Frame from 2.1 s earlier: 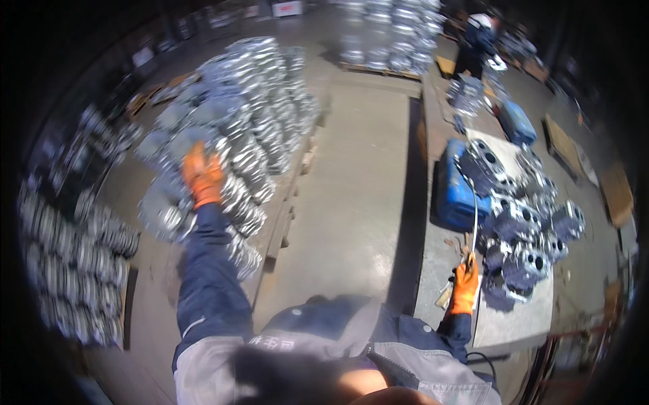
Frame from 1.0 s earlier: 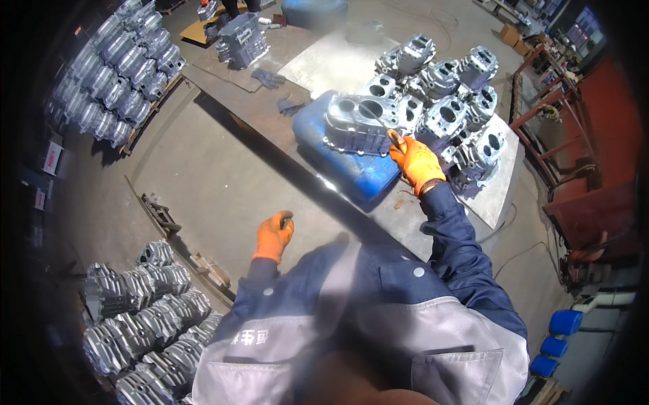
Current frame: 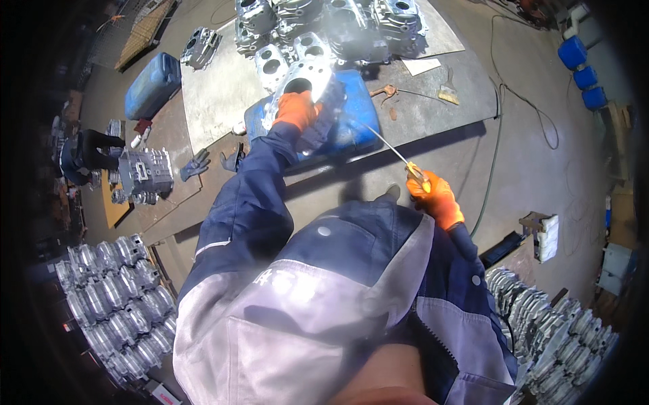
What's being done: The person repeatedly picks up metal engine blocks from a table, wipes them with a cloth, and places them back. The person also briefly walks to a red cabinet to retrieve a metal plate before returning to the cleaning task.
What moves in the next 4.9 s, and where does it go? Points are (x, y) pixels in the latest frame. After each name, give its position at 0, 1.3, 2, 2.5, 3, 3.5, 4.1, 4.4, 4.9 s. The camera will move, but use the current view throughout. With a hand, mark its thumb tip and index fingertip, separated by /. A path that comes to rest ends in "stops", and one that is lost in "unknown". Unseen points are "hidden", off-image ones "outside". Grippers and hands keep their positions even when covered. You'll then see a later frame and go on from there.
air blow gun with long nozzle: (414, 170) (403, 163) (413, 156) (418, 132) (445, 142) (432, 167) (423, 156) (408, 162) (394, 160)
aluminium engine housing: (304, 99) (280, 109) (279, 108) (285, 108) (295, 105) (298, 105) (286, 115) (287, 124) (286, 124)
left hand: (321, 106)/(305, 101) (296, 104)/(281, 101) (292, 106)/(281, 103) (304, 113)/(287, 105) (308, 77)/(307, 93) (308, 101)/(299, 111) (302, 118)/(288, 108) (301, 128)/(278, 119) (298, 125)/(277, 119)
right hand: (409, 185)/(411, 180) (407, 177)/(403, 171) (416, 170)/(411, 162) (413, 149)/(408, 140) (436, 152)/(435, 149) (432, 171)/(427, 170) (419, 169)/(413, 164) (404, 172)/(402, 172) (392, 172)/(392, 173)

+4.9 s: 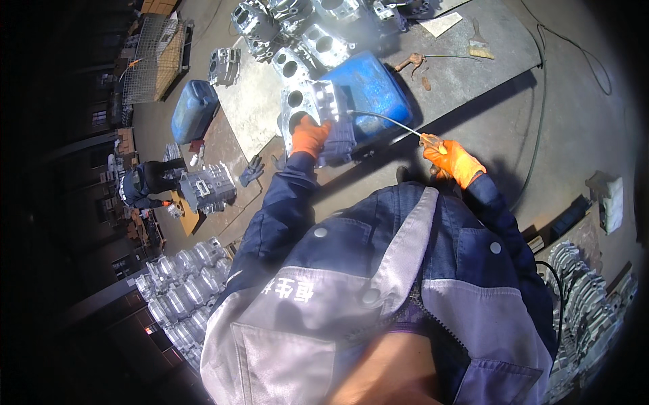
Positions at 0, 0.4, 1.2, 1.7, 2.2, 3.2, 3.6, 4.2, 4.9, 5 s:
air blow gun with long nozzle: (427, 139) (430, 138) (428, 126) (442, 109) (437, 46) (454, 53) (442, 121) (426, 121) (420, 106) (418, 107)
left hand: (326, 122)/(305, 120) (327, 122)/(308, 122) (329, 126)/(311, 125) (343, 117)/(331, 118) (336, 294)/(336, 299) (222, 197)/(218, 197) (322, 97)/(299, 102) (334, 119)/(313, 124) stops
right hand: (426, 153)/(429, 152) (429, 152)/(429, 149) (424, 138)/(424, 139) (427, 121)/(430, 109) (422, 83)/(413, 66) (449, 64)/(445, 59) (438, 132)/(437, 128) (426, 129)/(423, 129) (417, 117)/(417, 117) (418, 117)/(417, 117)

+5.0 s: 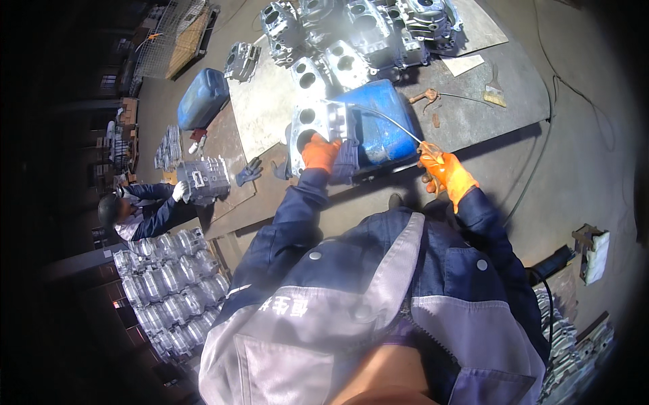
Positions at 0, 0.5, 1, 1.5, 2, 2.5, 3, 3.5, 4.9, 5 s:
air blow gun with long nozzle: (426, 147) (431, 147) (428, 158) (424, 158) (464, 161) (451, 161) (454, 155) (456, 156) (455, 146) (447, 145)
aluminium engine housing: (322, 139) (322, 138) (323, 138) (323, 137) (333, 133) (335, 122) (338, 117) (340, 116) (347, 117) (347, 116)
left hand: (339, 140)/(318, 141) (340, 139)/(319, 140) (340, 138)/(319, 138) (338, 133)/(322, 137) (317, 124)/(311, 120) (348, 136)/(348, 134) (360, 136)/(360, 134) (361, 132)/(360, 131) (360, 140)/(363, 131) (362, 146)/(364, 131)
right hand: (424, 157)/(423, 156) (426, 158)/(423, 155) (425, 168)/(423, 162) (422, 167)/(421, 161) (456, 174)/(455, 165) (449, 175)/(450, 172) (451, 168)/(453, 163) (448, 171)/(452, 173) (446, 161)/(451, 162) (441, 162)/(446, 162)

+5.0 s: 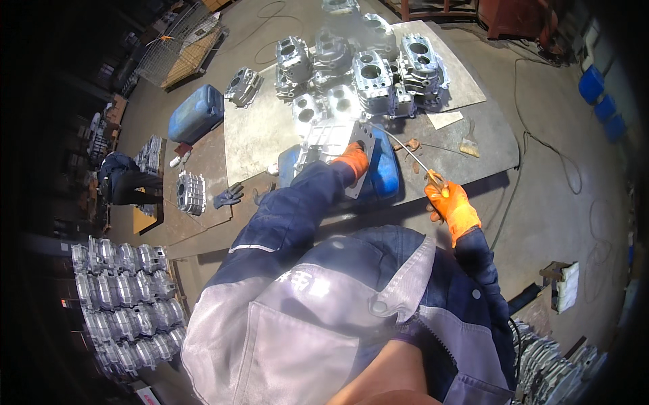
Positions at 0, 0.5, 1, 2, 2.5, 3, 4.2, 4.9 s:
air blow gun with long nozzle: (433, 176) (427, 170) (432, 176) (429, 173) (426, 174) (433, 189) (413, 191) (411, 157)
aluminium engine housing: (338, 154) (336, 152) (337, 149) (331, 152) (330, 151) (311, 148) (320, 165) (305, 166)
left hand: (350, 181)/(353, 168) (352, 173)/(354, 161) (358, 161)/(357, 160) (351, 163)/(351, 160) (349, 161)/(348, 151) (342, 159)/(325, 148) (336, 176)/(316, 155) (285, 169)/(272, 161)
right hand: (427, 189)/(430, 192) (420, 183)/(426, 186) (424, 187)/(428, 191) (423, 184)/(429, 189) (422, 185)/(428, 189) (432, 201)/(435, 198) (412, 202)/(415, 202) (407, 170)/(413, 172)

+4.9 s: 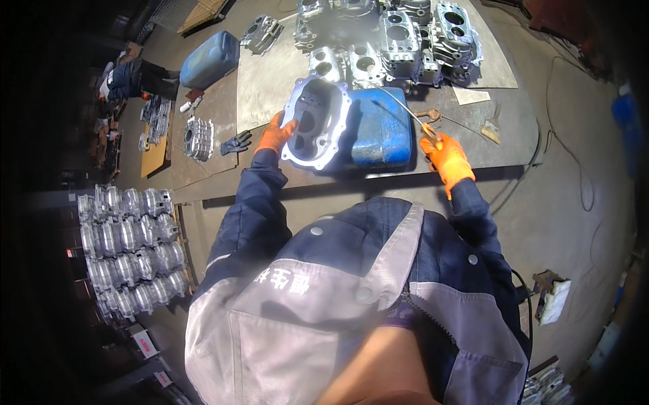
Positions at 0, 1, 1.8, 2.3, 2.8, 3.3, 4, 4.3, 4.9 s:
air blow gun with long nozzle: (428, 132) (386, 156) (392, 108) (402, 133) (445, 141) (435, 155) (359, 129) (378, 108) (495, 115)
aluminium engine housing: (315, 122) (311, 121) (317, 120) (331, 125) (343, 128) (339, 128) (188, 139) (203, 143) (189, 139)
left hand: (293, 123)/(281, 113) (283, 118)/(288, 121) (292, 117)/(289, 111) (340, 124)/(332, 113) (320, 108)/(315, 109) (314, 114)/(319, 113) (186, 129)/(187, 136) (187, 140)/(184, 137) (228, 101)/(223, 97)
right hand: (421, 145)/(427, 147) (386, 171)/(397, 161) (385, 126)/(394, 123) (399, 149)/(404, 143) (441, 160)/(443, 163) (429, 157)/(432, 161) (353, 135)/(363, 134) (366, 118)/(382, 109) (470, 109)/(493, 107)

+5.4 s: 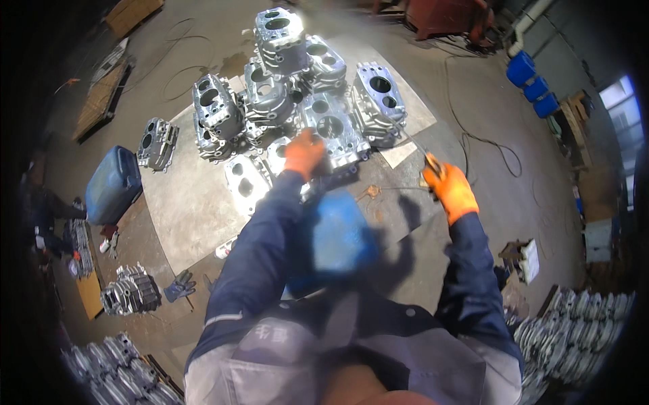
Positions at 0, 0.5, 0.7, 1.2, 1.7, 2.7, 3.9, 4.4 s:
air blow gun with long nozzle: (431, 162) (465, 213) (460, 187) (431, 178) (415, 219) (418, 232) (416, 241) (436, 250)
aluminium engine housing: (333, 132) (323, 145) (316, 175) (296, 263) (305, 246) (311, 267) (319, 252) (307, 263)
left hand: (320, 143)/(311, 134) (337, 131)/(321, 132) (296, 137)/(290, 149) (321, 219)/(312, 202) (326, 231)/(313, 218) (295, 310)/(279, 302) (324, 238)/(296, 231) (290, 275)/(285, 262)
right hand: (426, 177)/(432, 177) (460, 222)/(458, 216) (457, 197)/(458, 189) (430, 196)/(424, 183) (417, 225)/(422, 224) (417, 256)/(413, 245) (419, 252)/(418, 248) (435, 264)/(431, 257)

